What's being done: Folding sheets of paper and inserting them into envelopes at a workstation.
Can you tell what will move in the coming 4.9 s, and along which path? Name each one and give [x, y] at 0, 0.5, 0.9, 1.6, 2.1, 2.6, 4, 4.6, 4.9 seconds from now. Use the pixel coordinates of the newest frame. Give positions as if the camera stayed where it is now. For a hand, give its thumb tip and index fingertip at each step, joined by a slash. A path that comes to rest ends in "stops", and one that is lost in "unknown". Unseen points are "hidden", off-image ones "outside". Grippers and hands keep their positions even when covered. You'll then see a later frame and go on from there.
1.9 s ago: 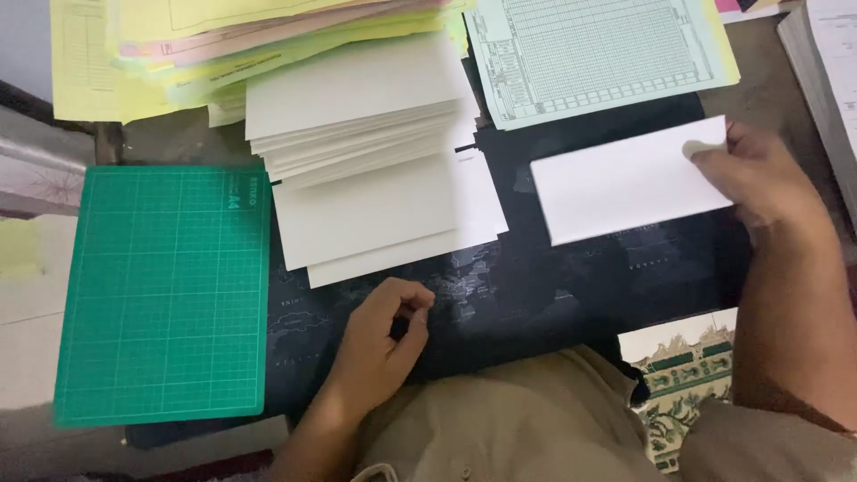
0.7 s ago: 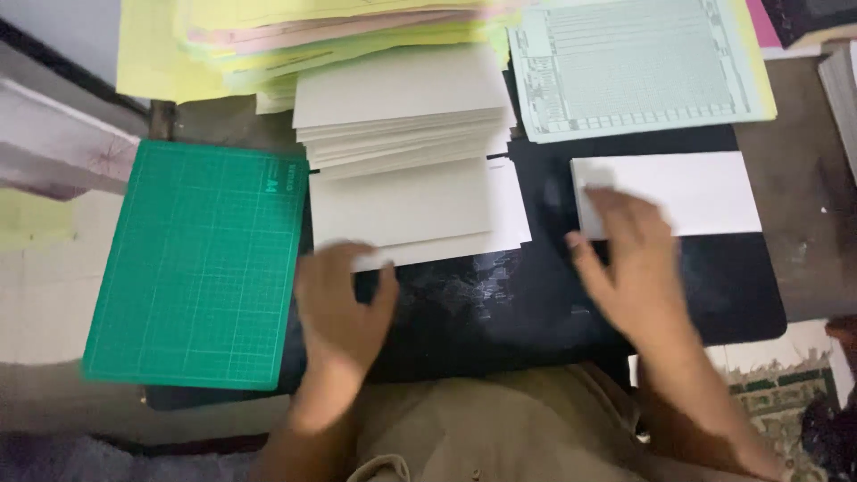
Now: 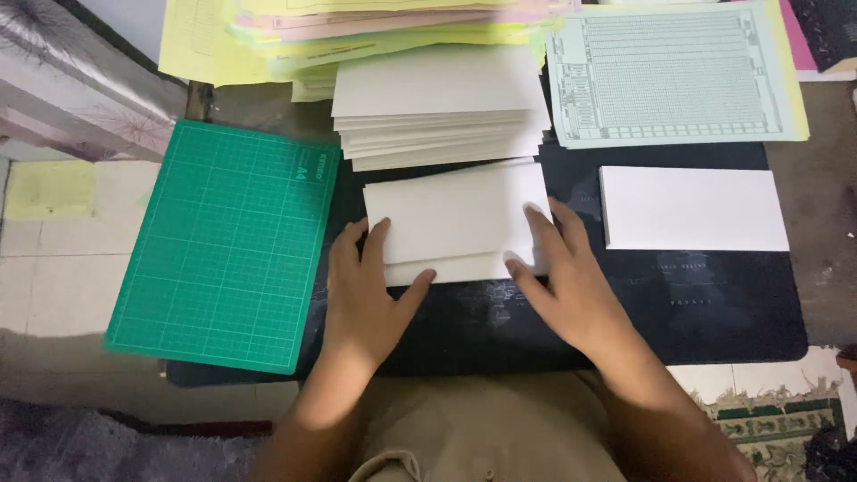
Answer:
bunch of white envelopes: hidden [451, 222] [455, 204] [397, 279] [384, 262] [386, 267] [392, 267] [413, 284] [432, 297]
left hand: [429, 271]/[385, 223] [448, 298]/[447, 289] [448, 309]/[434, 269] [435, 296]/[412, 267] [385, 272]/[376, 245] [381, 273]/[380, 247] [370, 305]/[390, 250] [379, 250]/[408, 250] [403, 262]/[422, 269]
right hand: [509, 261]/[527, 208] [513, 258]/[504, 237] [547, 242]/[540, 223] [505, 301]/[503, 274] [496, 260]/[494, 228] [523, 219]/[524, 223] [433, 390]/[419, 337] [545, 241]/[547, 233] [551, 255]/[543, 238]

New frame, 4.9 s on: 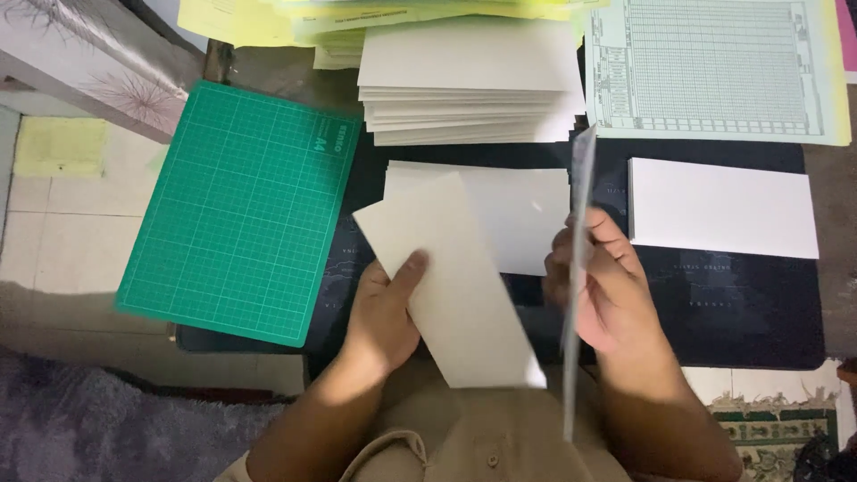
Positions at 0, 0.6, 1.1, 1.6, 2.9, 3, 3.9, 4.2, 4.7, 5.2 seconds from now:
bunch of white envelopes: [449, 281] [448, 277] [456, 278] [403, 254] [469, 278] [535, 264] [492, 244] [513, 302] [514, 341] [528, 274]
left hand: [422, 244]/[440, 253] [410, 238]/[423, 218] [439, 268]/[438, 240] [372, 250]/[372, 216] [424, 271]/[448, 261] [461, 311]/[475, 257] [468, 270]/[456, 236] [458, 316]/[458, 296] [483, 367]/[464, 329] [466, 307]/[455, 282]
right hand: [576, 247]/[569, 229] [624, 234]/[587, 225] [495, 262]/[507, 271] [521, 263]/[512, 240] [469, 338]/[487, 257] [501, 320]/[527, 247] [579, 257]/[584, 264] [573, 304]/[562, 294] [555, 311]/[582, 316] [564, 309]/[656, 285]

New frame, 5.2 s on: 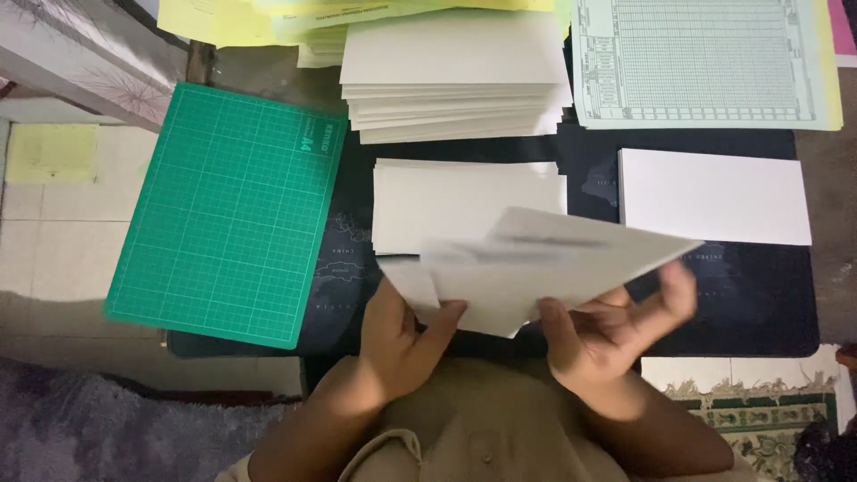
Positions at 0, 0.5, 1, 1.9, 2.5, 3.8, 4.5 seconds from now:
bunch of white envelopes: [516, 268] [506, 313] [465, 250] [316, 228] [364, 243] [385, 253] [317, 244]
left hand: [454, 304]/[443, 278] [468, 309]/[448, 277] [452, 298]/[430, 242] [320, 249]/[342, 212] [355, 262]/[375, 213] [369, 258]/[387, 229] [293, 252]/[318, 211]
right hand: [554, 302]/[644, 275] [516, 312]/[516, 283] [489, 298]/[492, 269] [569, 228]/[585, 229] [597, 263]/[617, 239] [460, 350]/[451, 304] [565, 219]/[552, 218]

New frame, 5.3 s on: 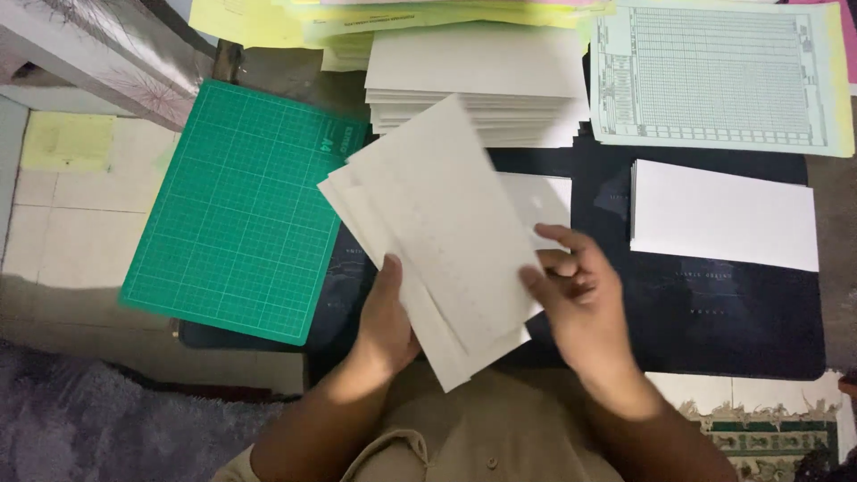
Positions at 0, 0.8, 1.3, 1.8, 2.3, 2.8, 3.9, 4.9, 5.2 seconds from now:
bunch of white envelopes: [435, 241] [424, 237] [529, 289] [516, 280] [490, 299] [489, 292] [489, 292] [514, 266] [555, 256]
left hand: [399, 246]/[416, 246] [449, 254]/[431, 229] [495, 309]/[449, 239] [471, 293]/[464, 265] [472, 279]/[495, 248] [471, 273]/[493, 245] [469, 270]/[496, 238] [488, 291]/[484, 257] [499, 301]/[499, 270]
right hand: [531, 275]/[544, 233] [493, 299]/[516, 256] [518, 298]/[547, 255] [527, 303]/[531, 260] [524, 319]/[513, 257] [527, 307]/[511, 279] [520, 309]/[508, 288] [532, 285]/[544, 225] [548, 295]/[575, 251]

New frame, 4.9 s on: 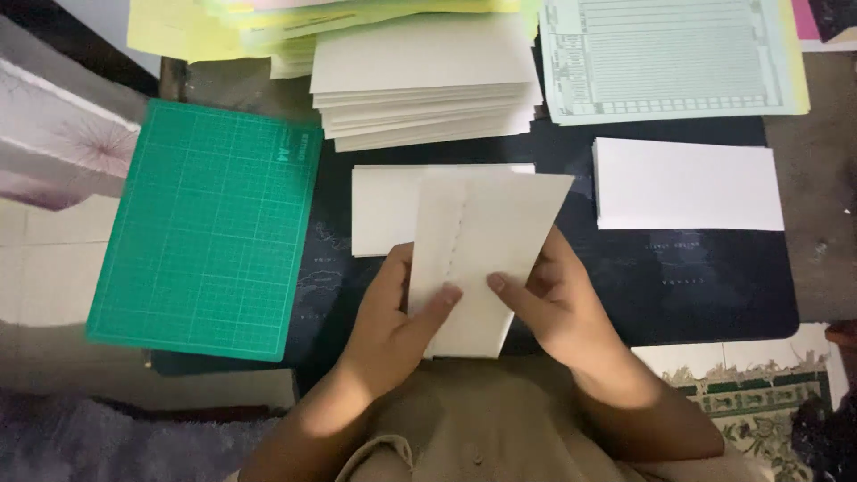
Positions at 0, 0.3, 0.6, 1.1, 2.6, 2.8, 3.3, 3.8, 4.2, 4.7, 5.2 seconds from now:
bunch of white envelopes: [479, 257] [520, 242] [499, 300] [371, 306] [333, 273] [333, 275] [335, 274] [361, 297] [437, 255] [452, 213] [460, 205]
left hand: [454, 285]/[450, 251] [465, 294]/[465, 262] [482, 337]/[410, 235] [341, 285]/[323, 207] [279, 280]/[353, 186] [280, 280]/[354, 188] [284, 282]/[357, 188] [323, 365]/[345, 192] [395, 267]/[351, 172] [381, 221]/[342, 182] [603, 278]/[601, 206]
right hand: [499, 274]/[506, 212] [517, 282]/[538, 235] [501, 313]/[511, 283] [534, 322]/[524, 235] [614, 243]/[595, 219] [609, 241]/[598, 223] [611, 239]/[603, 191] [549, 318]/[536, 248] [530, 287]/[541, 213] [528, 240]/[541, 201] [791, 203]/[806, 171]

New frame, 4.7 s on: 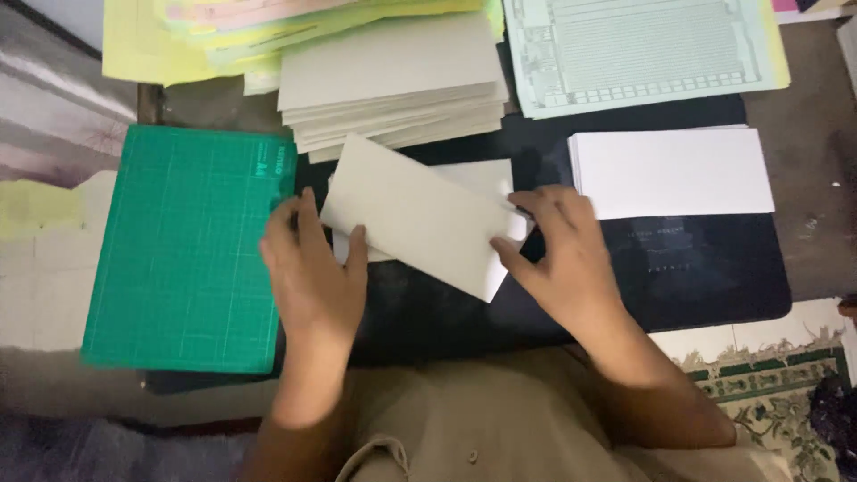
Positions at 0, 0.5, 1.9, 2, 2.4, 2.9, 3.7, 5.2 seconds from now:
stack of white envelopes: [669, 173] [669, 173] [689, 188] [692, 193] [705, 215] [691, 191] [661, 173] [659, 174]
bunch of white envelopes: [423, 217] [440, 207] stops
left hand: [358, 229]/[316, 193] [583, 270]/[576, 198] [586, 235]/[642, 141] [594, 240]/[656, 142] [638, 201]/[640, 161] [606, 190]/[599, 131] [613, 195]/[599, 144] [649, 304]/[657, 203]
right hand: [504, 238]/[514, 198] [773, 181]/[787, 148] [746, 176]/[750, 152] [760, 187]/[774, 174] [760, 227]/[801, 223] [761, 221]/[786, 186] [741, 186]/[770, 154] [659, 229]/[672, 173]

